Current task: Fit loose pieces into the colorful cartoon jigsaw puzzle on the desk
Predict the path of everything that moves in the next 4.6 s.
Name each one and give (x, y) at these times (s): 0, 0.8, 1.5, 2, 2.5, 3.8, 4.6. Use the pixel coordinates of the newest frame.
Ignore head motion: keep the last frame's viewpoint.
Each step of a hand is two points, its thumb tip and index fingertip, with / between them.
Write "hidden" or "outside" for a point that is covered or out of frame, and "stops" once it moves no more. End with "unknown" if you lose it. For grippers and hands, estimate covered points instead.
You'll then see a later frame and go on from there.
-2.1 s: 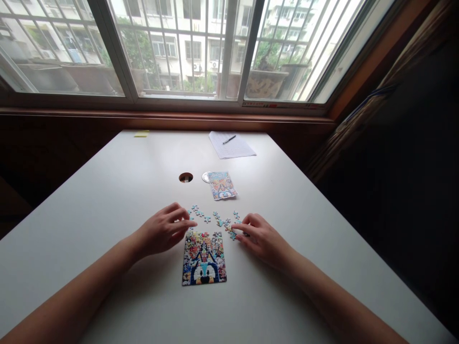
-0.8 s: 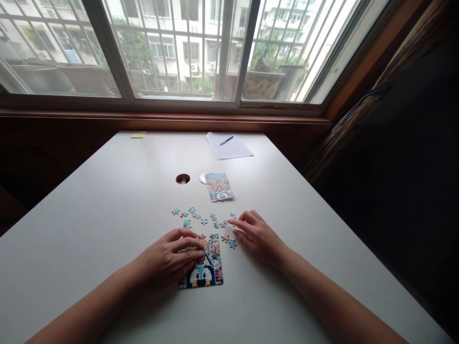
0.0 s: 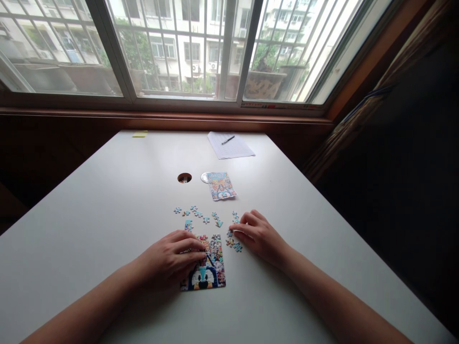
light blue jigsaw piece: (206, 220) (206, 220) (206, 220) (206, 220) (204, 218) (198, 226) (192, 230)
left hand: (194, 262)/(210, 258) (172, 228)/(179, 230) (169, 220)/(175, 218) (169, 224)/(178, 222) (174, 240)/(190, 239) stops
right hand: (238, 232)/(230, 230) (234, 235)/(230, 232) (235, 234)/(232, 233) (228, 225)/(220, 221) (205, 219)/(203, 219) (200, 225)/(193, 227) (196, 230)/(192, 231)

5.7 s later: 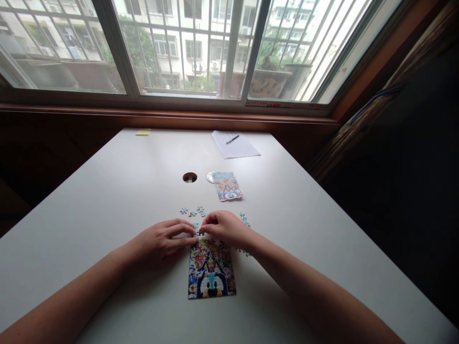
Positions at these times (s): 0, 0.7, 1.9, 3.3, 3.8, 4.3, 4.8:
light blue jigsaw piece: (201, 232) (201, 231) (201, 231) (211, 224) stops
left hand: (183, 246)/(201, 244) (184, 247)/(200, 244) (183, 247)/(200, 244) (183, 247)/(200, 243) (179, 231)/(192, 227) stops
right hand: (204, 230)/(201, 232) (203, 231)/(201, 234) (205, 234)/(199, 232) (214, 215)/(211, 216) (204, 219)/(194, 214) (203, 218)/(197, 218) (202, 220)/(197, 217)

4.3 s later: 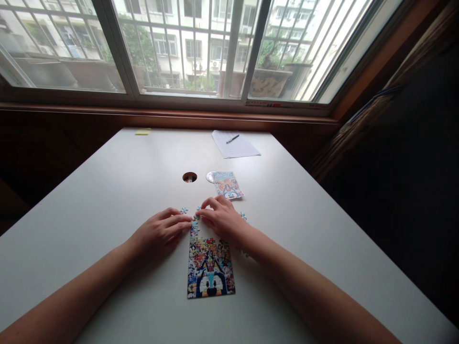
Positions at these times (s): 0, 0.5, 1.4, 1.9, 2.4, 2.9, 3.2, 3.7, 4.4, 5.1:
left hand: (182, 231)/(194, 227) (182, 231)/(195, 225) (182, 232)/(197, 226) (182, 232)/(197, 228) (177, 224)/(190, 221) (169, 211)/(177, 199) (170, 215)/(178, 203) (173, 218)/(182, 209) (169, 215)/(178, 209) (169, 216)/(178, 204)
right hand: (203, 218)/(197, 217) (202, 219)/(196, 217) (231, 199)/(226, 201) (253, 212)/(245, 211) (265, 243)/(255, 225) (263, 242)/(253, 227) (265, 241)/(255, 228) (269, 245)/(259, 234) (275, 233)/(265, 228) (274, 231)/(263, 224)

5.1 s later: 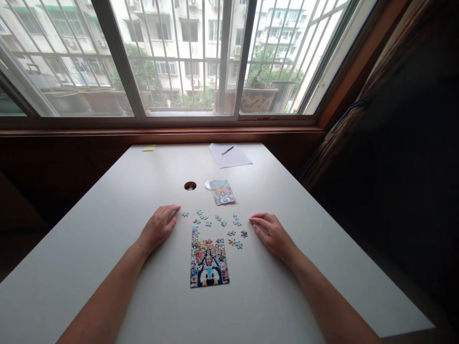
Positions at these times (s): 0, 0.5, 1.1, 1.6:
right hand: (256, 226)/(249, 222) (245, 229)/(235, 217) (246, 235)/(241, 229) (245, 232)/(243, 230)

